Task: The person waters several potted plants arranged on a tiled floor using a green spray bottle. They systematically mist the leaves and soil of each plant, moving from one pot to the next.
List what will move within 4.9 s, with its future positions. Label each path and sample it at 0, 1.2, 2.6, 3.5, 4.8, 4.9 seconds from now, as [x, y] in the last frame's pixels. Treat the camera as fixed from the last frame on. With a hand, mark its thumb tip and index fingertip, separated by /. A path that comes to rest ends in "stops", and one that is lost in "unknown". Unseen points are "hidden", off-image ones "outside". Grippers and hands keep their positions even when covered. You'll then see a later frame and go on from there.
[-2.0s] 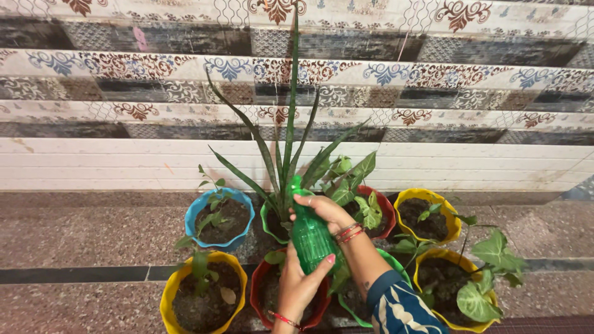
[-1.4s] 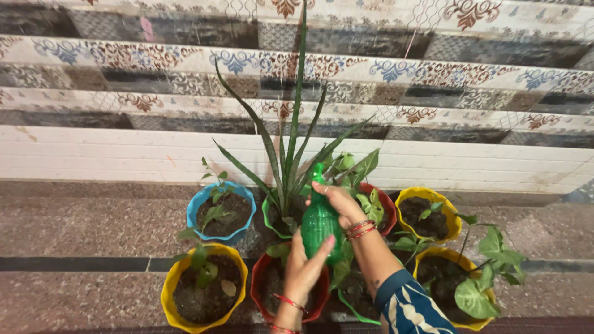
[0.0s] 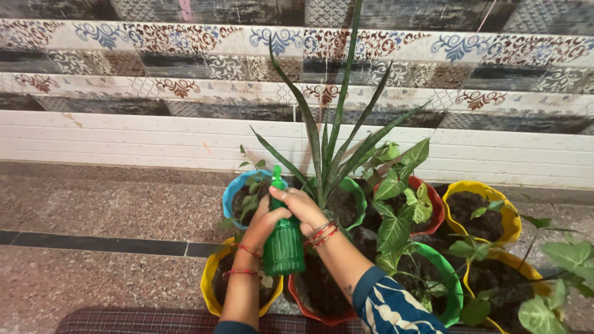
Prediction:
green spray bottle: [282, 232] [277, 237] [240, 315] outside [241, 322] [246, 320]
left hand: [287, 211]/[286, 193] [279, 196]/[280, 201] [260, 257]/[258, 265] [235, 287]/[228, 300] [248, 269]/[240, 279] [254, 266]/[247, 276]
right hand: [274, 188]/[273, 196] [275, 207]/[269, 209] [238, 298]/[253, 254] outside/[228, 287] [232, 312]/[238, 271] [238, 310]/[241, 269]

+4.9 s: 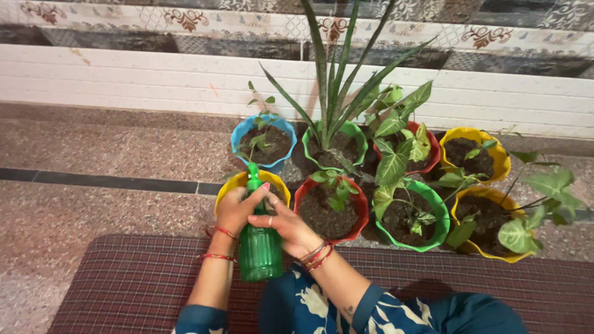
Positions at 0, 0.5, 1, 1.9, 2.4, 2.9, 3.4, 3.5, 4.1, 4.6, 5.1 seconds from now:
green spray bottle: [259, 233] [337, 245] [361, 263] [351, 258] [364, 258] [364, 263] [436, 257] [429, 262] [428, 262] [420, 258] [418, 255]
left hand: [266, 188]/[258, 201] [352, 198]/[341, 192] [371, 218]/[351, 230] [354, 213]/[342, 221] [373, 214]/[355, 224] [372, 216]/[362, 219] [462, 270]/[429, 218] [455, 279]/[421, 221] [446, 280]/[414, 229] [435, 275]/[413, 235] [433, 272]/[416, 235]
right hand: [254, 219]/[254, 191] [336, 236]/[339, 198] [360, 250]/[357, 219] [348, 245]/[342, 217] [363, 245]/[359, 216] [361, 242]/[359, 220] [443, 233]/[435, 219] [438, 231]/[430, 223] [441, 227]/[436, 233] [434, 225]/[430, 226] [429, 222]/[426, 225]

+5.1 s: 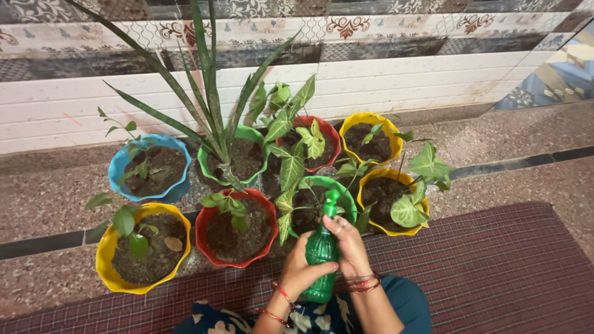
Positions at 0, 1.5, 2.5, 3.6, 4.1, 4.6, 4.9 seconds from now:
green spray bottle: [321, 253] [388, 230] [382, 225] [383, 147] [350, 147] [317, 146] [319, 147]
left hand: [335, 268]/[319, 233] [397, 266]/[375, 220] [389, 258]/[371, 214] [390, 169]/[361, 151] [362, 172]/[330, 157] [331, 170]/[302, 158] [331, 171]/[303, 160]
right hand: [326, 218]/[326, 221] [393, 193]/[386, 202] [393, 190]/[383, 196] [395, 117]/[388, 125] [354, 110]/[349, 119] [315, 109]/[307, 113] [319, 110]/[310, 116]

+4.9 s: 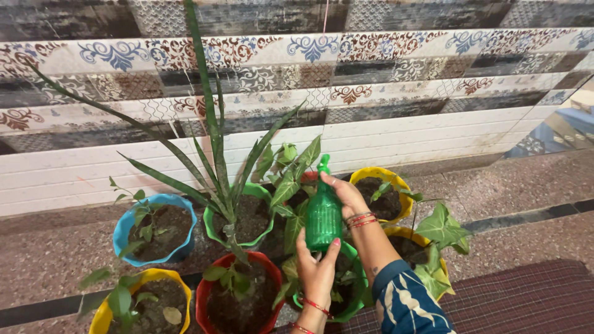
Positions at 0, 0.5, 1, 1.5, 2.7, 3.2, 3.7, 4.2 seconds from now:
green spray bottle: [323, 212] [329, 218] [344, 298] [339, 327] outside outside [273, 297] [265, 215]
left hand: [336, 239]/[307, 225] [340, 245]/[314, 230] [356, 330]/[335, 295] outside/[335, 328] outside/[295, 330] outside [296, 317]/[265, 282] [297, 242]/[241, 215]
right hand: [323, 173]/[314, 178] [330, 178]/[325, 185] [355, 249]/[346, 256] [345, 281]/[341, 288] [289, 302]/[284, 291] [263, 315]/[258, 290] [247, 272]/[252, 234] [221, 194]/[235, 193]

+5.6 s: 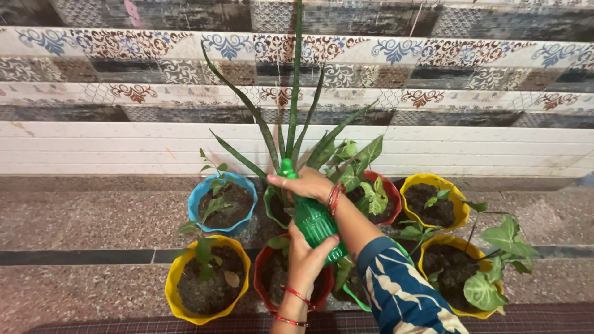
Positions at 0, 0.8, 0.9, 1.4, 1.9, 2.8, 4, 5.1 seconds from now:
green spray bottle: [312, 218] [309, 220] [316, 217] [306, 216] [316, 230] [235, 214] [233, 218] [243, 221]
left hand: [335, 237]/[309, 212] [333, 239]/[296, 214] [335, 236]/[301, 213] [324, 236]/[288, 215] [320, 209]/[296, 187] [236, 172]/[237, 183] [233, 178]/[231, 183] [240, 178]/[239, 193]
right hand: [271, 178]/[294, 196] [274, 174]/[292, 200] [289, 167]/[307, 194] [286, 160]/[288, 189] [302, 162]/[291, 187] [233, 214]/[232, 192] [229, 237]/[239, 200] [239, 242]/[249, 203]

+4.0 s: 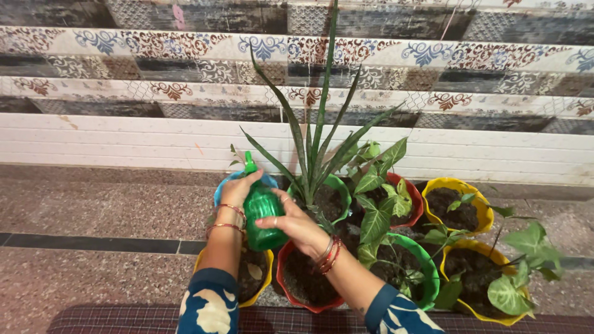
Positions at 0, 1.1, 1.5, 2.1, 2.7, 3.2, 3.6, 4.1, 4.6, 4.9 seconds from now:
green spray bottle: [261, 208] [271, 211] [265, 218] [286, 261] [277, 283] [269, 298] [280, 295] [278, 299] [276, 305] [324, 317]
left hand: [261, 171]/[258, 176] [268, 171]/[266, 186] [267, 177]/[267, 186] [278, 220]/[268, 218] [257, 248]/[253, 247] [246, 263]/[248, 265] [260, 259]/[259, 257] [256, 264]/[257, 272] [250, 270]/[251, 274] [310, 274]/[306, 268]
right hand: [260, 223]/[268, 191] [270, 227]/[278, 193] [263, 238]/[272, 197] [293, 282]/[287, 234] [282, 308]/[280, 263] [277, 321]/[274, 274] [287, 314]/[286, 271] [284, 317]/[283, 276] [282, 323]/[278, 280] outside/[335, 289]

